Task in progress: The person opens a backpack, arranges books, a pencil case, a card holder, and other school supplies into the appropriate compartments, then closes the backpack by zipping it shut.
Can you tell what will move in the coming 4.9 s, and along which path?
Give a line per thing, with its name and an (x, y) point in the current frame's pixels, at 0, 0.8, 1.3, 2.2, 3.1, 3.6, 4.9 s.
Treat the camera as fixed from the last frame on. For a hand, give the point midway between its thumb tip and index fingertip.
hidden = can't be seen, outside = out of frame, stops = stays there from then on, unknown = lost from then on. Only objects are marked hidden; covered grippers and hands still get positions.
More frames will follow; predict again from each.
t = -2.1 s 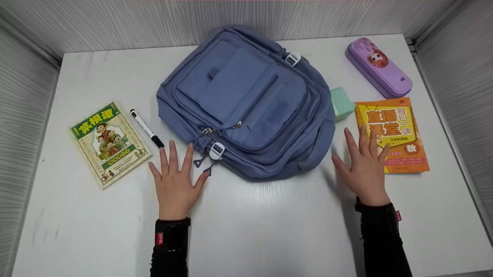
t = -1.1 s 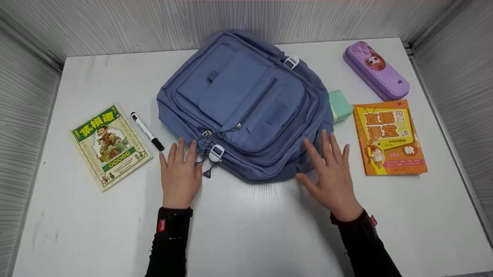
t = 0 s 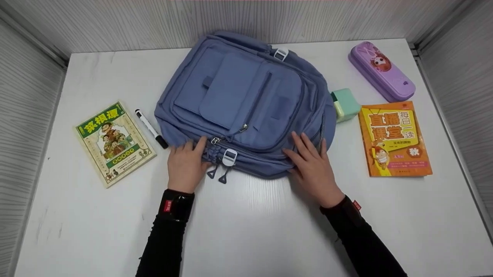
left hand: (206, 147) (224, 156) (224, 156) (215, 153) (211, 157) (204, 152) (261, 160)
right hand: (284, 155) (303, 134) (257, 175) (272, 168) (315, 153) (322, 150) (290, 178)

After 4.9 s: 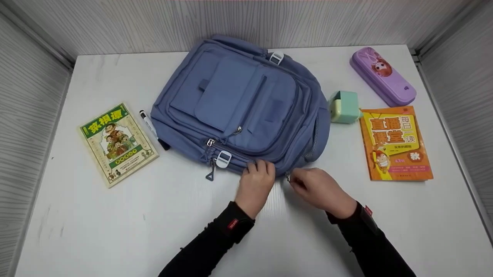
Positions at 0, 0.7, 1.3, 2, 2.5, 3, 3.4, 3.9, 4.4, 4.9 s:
blue backpack: (240, 106) (240, 107) (244, 112) (245, 116) (247, 117) (247, 116) (247, 115) (249, 115) (257, 117) (256, 118)
left hand: (263, 162) (261, 169) (250, 176) (222, 174) (217, 168) (274, 178) (269, 169) (262, 173) (241, 172) (231, 173)
right hand: (291, 180) (308, 160) (322, 142) (332, 139) (329, 145) (325, 150) (322, 151) (326, 151) (330, 140) (330, 118)

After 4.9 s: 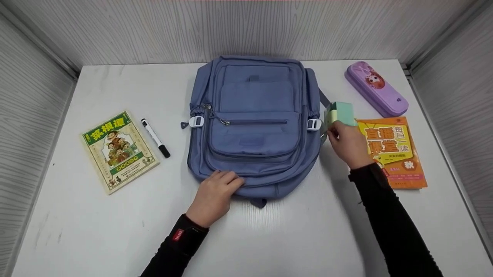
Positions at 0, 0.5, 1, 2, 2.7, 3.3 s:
left hand: (231, 180) (230, 180) (229, 179) (108, 177) (114, 181) (91, 176)
right hand: (327, 127) (324, 110) (304, 132) (274, 173) (276, 169) (280, 153)

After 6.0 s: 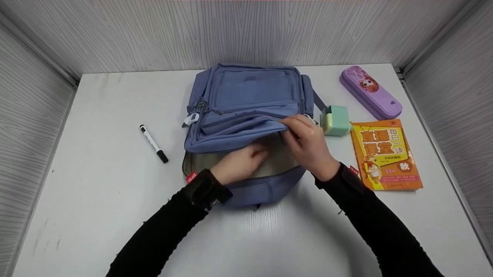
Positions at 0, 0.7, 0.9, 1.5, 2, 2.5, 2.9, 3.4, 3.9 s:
orange book: (386, 155) (386, 155) (386, 155) (386, 155) (386, 154) (384, 156) (386, 156) (398, 136) (388, 131)
right hand: (278, 122) (274, 166) (275, 174) (331, 152) (362, 157) (363, 164) (365, 166) (401, 156) (401, 144)

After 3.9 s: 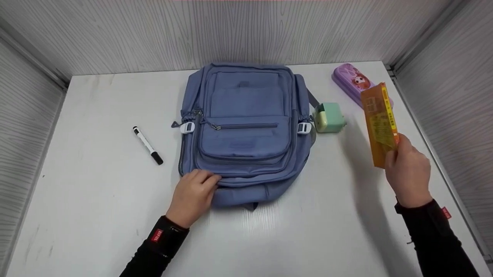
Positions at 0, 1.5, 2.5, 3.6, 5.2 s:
orange book: (381, 127) (256, 125) (180, 157) (161, 196) hidden
left hand: (215, 176) (243, 139) (152, 152) (134, 187) unknown
right hand: (393, 139) (262, 164) (270, 153) (274, 117) (276, 90)

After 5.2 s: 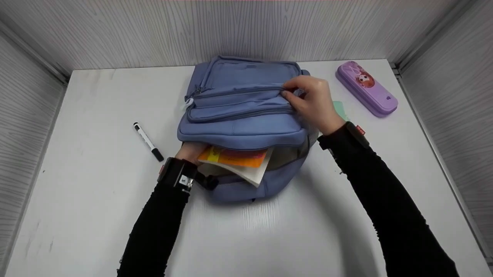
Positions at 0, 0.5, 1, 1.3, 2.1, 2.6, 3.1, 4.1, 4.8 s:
right hand: (279, 87) (276, 91) (276, 93) (275, 100) (273, 143) (310, 124) (312, 115) (315, 139) (301, 175)

